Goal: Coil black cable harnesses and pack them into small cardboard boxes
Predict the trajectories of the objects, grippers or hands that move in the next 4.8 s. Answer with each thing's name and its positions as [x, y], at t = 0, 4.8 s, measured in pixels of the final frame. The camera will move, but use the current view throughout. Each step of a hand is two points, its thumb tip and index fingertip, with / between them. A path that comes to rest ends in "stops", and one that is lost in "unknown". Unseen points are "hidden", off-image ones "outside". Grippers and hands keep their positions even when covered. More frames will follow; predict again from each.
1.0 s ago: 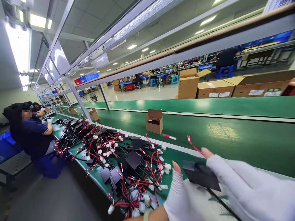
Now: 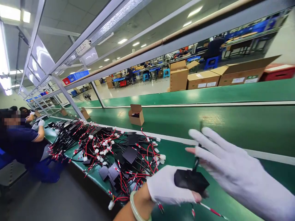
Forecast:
black cable harness with red wires: [191, 180] [247, 112]
left hand: [203, 197]/[202, 184] [231, 131]/[231, 129]

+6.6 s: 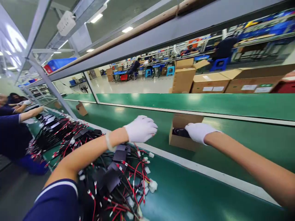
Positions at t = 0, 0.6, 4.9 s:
black cable harness with red wires: [181, 132] [160, 134] hidden
left hand: [153, 134]/[153, 135] [61, 199]/[71, 192] outside/[165, 209]
right hand: [184, 132]/[187, 132] [118, 185]/[121, 171] unknown

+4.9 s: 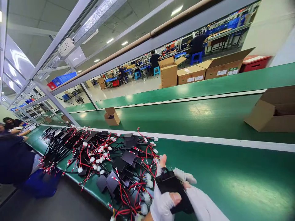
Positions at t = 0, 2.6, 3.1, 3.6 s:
black cable harness with red wires: [173, 190] [201, 118] [186, 118] [167, 117]
left hand: [177, 197]/[176, 165] [193, 121]/[191, 119] [146, 128]/[148, 124] [92, 185]/[96, 174]

